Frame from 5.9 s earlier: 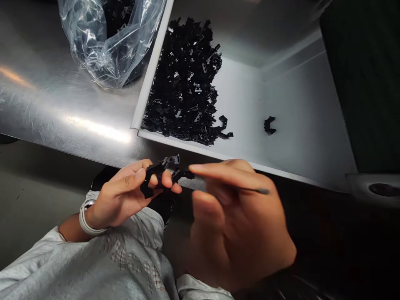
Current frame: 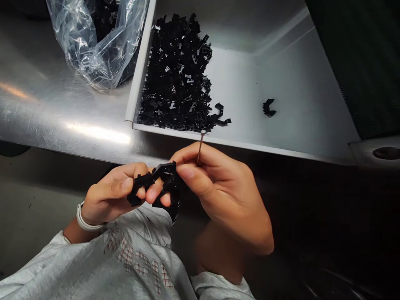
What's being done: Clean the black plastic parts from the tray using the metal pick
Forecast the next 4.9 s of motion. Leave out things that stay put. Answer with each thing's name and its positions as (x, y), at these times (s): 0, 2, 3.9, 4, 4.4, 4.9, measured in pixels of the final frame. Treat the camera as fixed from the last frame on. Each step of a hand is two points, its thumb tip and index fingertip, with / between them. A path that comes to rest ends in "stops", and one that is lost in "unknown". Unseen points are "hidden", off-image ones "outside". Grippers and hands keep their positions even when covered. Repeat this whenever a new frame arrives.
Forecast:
thin metal pick: (200, 150) (230, 229) hidden (228, 215) (236, 212) (209, 164)
bunch of black plastic parts: (156, 182) (154, 172) (156, 169) (155, 168) (155, 160) (155, 171)
left hand: (134, 179)/(133, 204) (138, 183)/(144, 200) (140, 182)/(145, 199) (141, 180)/(144, 198) (142, 171)/(145, 187) (137, 169)/(133, 189)
right hand: (174, 161)/(174, 170) (205, 205)/(187, 193) unknown

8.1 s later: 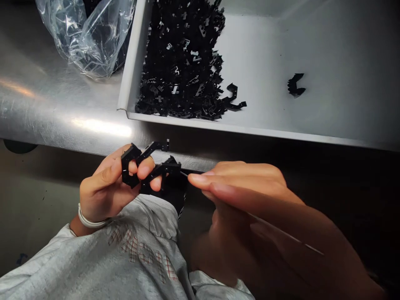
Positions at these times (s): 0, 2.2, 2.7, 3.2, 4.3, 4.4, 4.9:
thin metal pick: hidden hidden (234, 177) (284, 151) (212, 159) (212, 159) (203, 161)
bunch of black plastic parts: (149, 165) (155, 156) (159, 157) (159, 154) (162, 160) (161, 159) (158, 159)
left hand: (125, 159)/(133, 173) (140, 144)/(141, 159) (147, 142)/(143, 159) (148, 141)/(146, 152) (145, 143)/(146, 154) stops

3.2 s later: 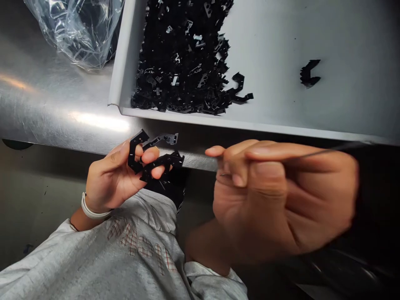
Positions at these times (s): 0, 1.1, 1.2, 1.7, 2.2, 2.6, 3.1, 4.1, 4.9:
thin metal pick: (300, 157) (213, 160) (212, 160) (203, 162) (203, 162) (207, 163) (210, 164) (201, 160) (215, 165)
bunch of black plastic parts: (154, 156) (158, 161) (157, 160) (153, 160) (157, 162) (161, 162) (163, 163) (155, 166) (156, 169)
left hand: (141, 142)/(139, 154) (139, 142)/(139, 155) (138, 143)/(139, 156) (136, 142)/(137, 159) (144, 144)/(143, 158) (148, 145)/(147, 159) (147, 144)/(148, 156) (141, 155)/(145, 164) (141, 154)/(148, 168)
right hand: (251, 151)/(242, 157) (180, 163)/(182, 177) (180, 163)/(180, 175) (153, 178)/(172, 170) (169, 168)/(173, 171) (162, 172)/(177, 174) (181, 166)/(180, 177) (180, 167)/(171, 163) (183, 165)/(178, 168)

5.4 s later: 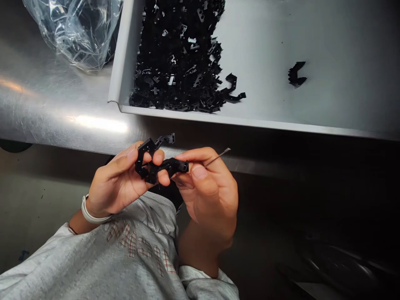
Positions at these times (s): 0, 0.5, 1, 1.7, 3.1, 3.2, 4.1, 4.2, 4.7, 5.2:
thin metal pick: (216, 158) (210, 159) (195, 157) (199, 142) (222, 147) (222, 148) (187, 141) (188, 140) (224, 143) (243, 156)
bunch of black plastic parts: (159, 163) (157, 165) (171, 180) (183, 164) (195, 165) (196, 165) (164, 164) (166, 162) (200, 156) (215, 173)
curved black plastic part: hidden hidden hidden hidden (134, 135) (136, 134) (157, 140) (159, 141) (172, 144) (176, 140)
left hand: (143, 148)/(143, 166) (143, 167)/(144, 180) (166, 210)/(171, 208) (175, 192)/(176, 191) (135, 150)/(134, 147) (134, 148)/(132, 144) (147, 154)/(160, 137) (144, 147)/(158, 135) (161, 154)/(168, 140) (175, 150)/(177, 139)
right hand: (191, 160)/(181, 159) (179, 162)/(174, 161) (189, 164)/(165, 158) (213, 138)/(173, 138) (206, 141)/(212, 164) (205, 141)/(210, 163) (176, 134)/(171, 158) (180, 133)/(176, 157) (218, 131)/(210, 152) (237, 141)/(225, 173)

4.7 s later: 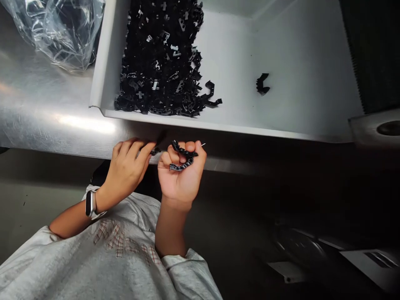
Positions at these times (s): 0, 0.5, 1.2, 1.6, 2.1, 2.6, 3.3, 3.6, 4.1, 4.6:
thin metal pick: (202, 145) (218, 157) (177, 162) (177, 164) (168, 167) (163, 161) (180, 156) (180, 150) (165, 150) (156, 158)
bunch of black plastic parts: (182, 157) (195, 172) (158, 174) (154, 172) (144, 167) (144, 167) (160, 180) (156, 169) (147, 165) (139, 159)
curved black plastic part: (157, 146) (161, 142) (130, 157) (136, 163) (126, 171) (128, 168) (126, 162) (129, 173) (129, 172) (126, 167)
left hand: (148, 155)/(153, 141) (160, 151)/(162, 141) (151, 157)/(150, 155) (139, 160)/(142, 146) (135, 150)/(133, 136) (127, 144)/(142, 138) (133, 152)/(136, 134) (139, 164)/(148, 144) (136, 160)/(146, 144) (133, 155)/(137, 141)
right hand: (197, 134)/(190, 153) (213, 143)/(203, 172) (160, 158)/(165, 181) (159, 154)/(164, 182) (150, 158)/(157, 185) (152, 157)/(153, 182) (168, 154)/(163, 177) (168, 147)/(161, 166) (152, 151)/(161, 154) (143, 162)/(151, 159)

